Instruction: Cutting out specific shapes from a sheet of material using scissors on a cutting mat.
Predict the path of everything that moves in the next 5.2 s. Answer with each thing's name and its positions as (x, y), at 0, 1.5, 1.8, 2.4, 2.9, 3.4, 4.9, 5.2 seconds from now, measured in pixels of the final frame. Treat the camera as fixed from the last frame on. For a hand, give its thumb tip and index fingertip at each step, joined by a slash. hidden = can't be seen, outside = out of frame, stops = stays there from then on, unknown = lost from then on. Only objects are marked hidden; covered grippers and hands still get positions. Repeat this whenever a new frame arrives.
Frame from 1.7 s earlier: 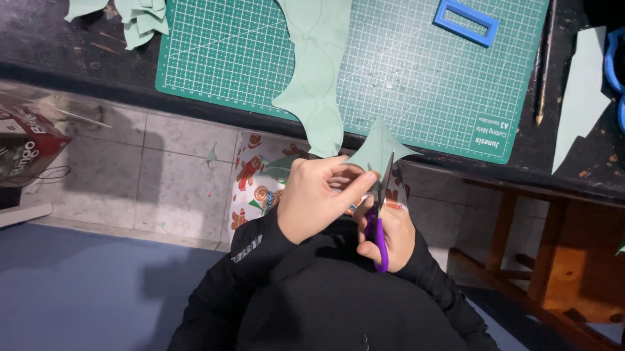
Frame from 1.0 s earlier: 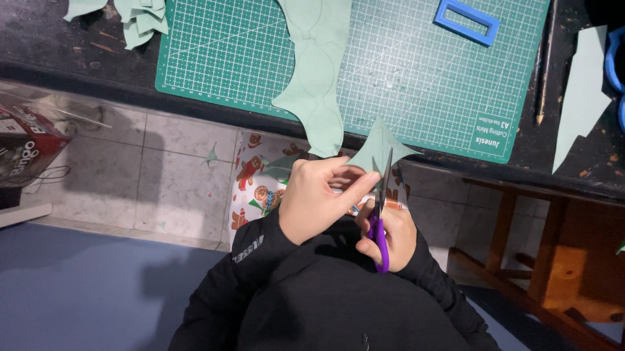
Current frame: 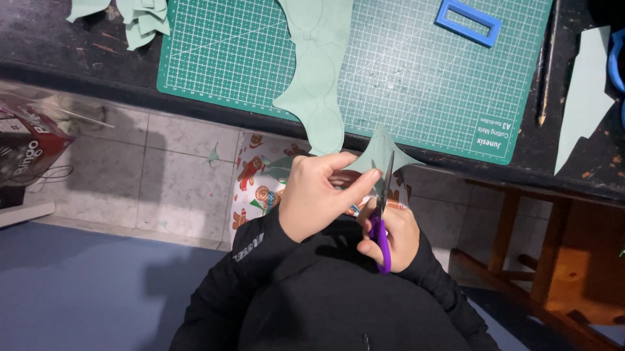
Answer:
purple-handled scissors: (381, 210) (381, 208) (383, 207) (382, 206) (382, 206) (385, 204) (433, 186) (435, 185)
small mint green fabric piece: (381, 156) (378, 162) (379, 163) (380, 173) (378, 177) (380, 187) (366, 199) (365, 184)
left hand: (374, 174)/(356, 184) (372, 169)/(367, 163) (375, 169)/(368, 164) (372, 166)/(371, 160) (372, 168)/(371, 164) (379, 176)/(376, 173) (379, 207)/(374, 197) (367, 193)/(363, 172)
right hand: (355, 247)/(367, 226) (355, 246)/(370, 228) (355, 246)/(372, 231) (357, 248)/(370, 229) (353, 245)/(372, 232) (358, 243)/(373, 227) (388, 196)/(391, 195) (392, 195)/(392, 196)

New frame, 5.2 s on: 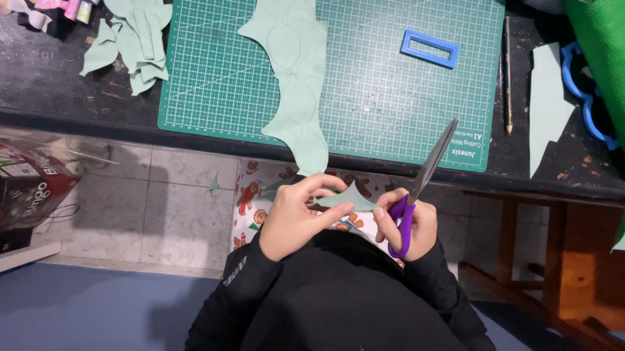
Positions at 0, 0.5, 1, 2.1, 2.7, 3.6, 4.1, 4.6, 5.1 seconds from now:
purple-handled scissors: (414, 195) (409, 190) (399, 185) (366, 227) (366, 224) (365, 221) (395, 188) (414, 175) (377, 227)
small mint green fabric piece: (349, 199) (340, 202) (329, 197) (329, 189) (334, 194) (333, 194) (344, 208) (370, 182) (368, 168)
left hand: (350, 206)/(345, 188) (340, 216)/(334, 183) (354, 202)/(351, 195) (345, 188)/(340, 192) (352, 193)/(347, 194) (350, 193)/(344, 196) (357, 214)/(356, 211) (356, 200)/(356, 197) (354, 189)/(355, 183)
right hand: (376, 207)/(376, 209) (371, 206)/(370, 208) (364, 204)/(363, 203) (356, 272)/(358, 250) (347, 263)/(355, 241) (343, 254)/(356, 246) (363, 207)/(366, 198) (378, 192)/(378, 187) (358, 264)/(363, 246)

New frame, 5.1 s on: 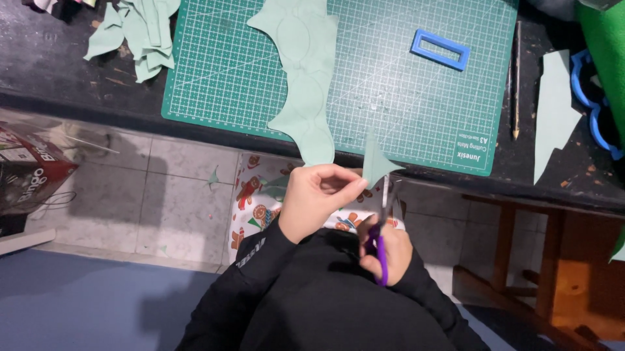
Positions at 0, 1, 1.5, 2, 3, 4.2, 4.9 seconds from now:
purple-handled scissors: (381, 224) (375, 213) stops
small mint green fabric piece: (376, 164) (380, 160) (379, 160) (378, 160) (375, 164) (373, 171) (370, 182)
left hand: (361, 184)/(361, 178) (366, 183)/(366, 178) (366, 184)/(367, 181) (366, 185)/(367, 181) (367, 178)/(365, 173) (368, 173)/(366, 169) (364, 167)/(365, 161)
right hand: (361, 261)/(365, 242) (350, 246)/(359, 229) (350, 246)/(361, 230) (350, 246)/(363, 234) (349, 247)/(361, 232) (348, 246)/(362, 232) (350, 250)/(364, 237)

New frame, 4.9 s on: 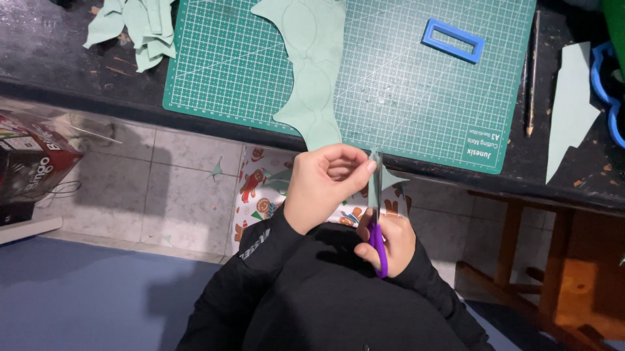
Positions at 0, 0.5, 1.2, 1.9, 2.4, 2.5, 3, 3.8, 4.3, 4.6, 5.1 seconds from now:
purple-handled scissors: (378, 213) (380, 209) (382, 205) (397, 227) (390, 224) (390, 223) (389, 223) (429, 192) (463, 135) (449, 120) (463, 121)
small mint green fabric piece: (374, 181) (377, 186) (377, 192) (378, 186) (380, 190) (380, 190) (379, 192) (357, 213) (334, 205) (340, 199) (428, 75)
left hand: (369, 166)/(369, 160) (374, 173)/(373, 167) (376, 179)/(374, 174) (368, 187)/(369, 185) (371, 192)/(371, 186) (371, 193)/(371, 187) (373, 192)/(372, 188) (350, 214)/(350, 213) (326, 208)/(335, 192) (332, 202)/(335, 178) (364, 170)/(366, 135)
right hand: (354, 251)/(368, 237) (353, 245)/(369, 234) (355, 236)/(367, 235) (393, 277)/(396, 253) (380, 270)/(389, 247) (379, 268)/(389, 247) (375, 261)/(390, 248) (396, 229)/(414, 205) (462, 162)/(477, 126) (476, 142)/(473, 113) (387, 172)/(382, 160)

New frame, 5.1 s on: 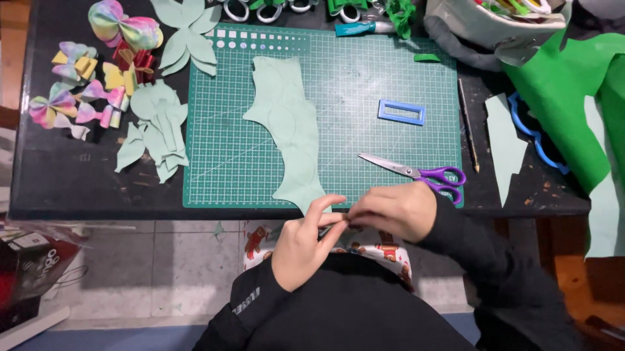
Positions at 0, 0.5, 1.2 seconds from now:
small mint green fabric piece: (381, 139) (429, 39) hidden
left hand: (342, 224)/(338, 196) (294, 235)/(291, 226) (319, 225)/(326, 228)
right hand: (360, 224)/(355, 215) (451, 37)/(455, 34) (446, 191)/(439, 170)

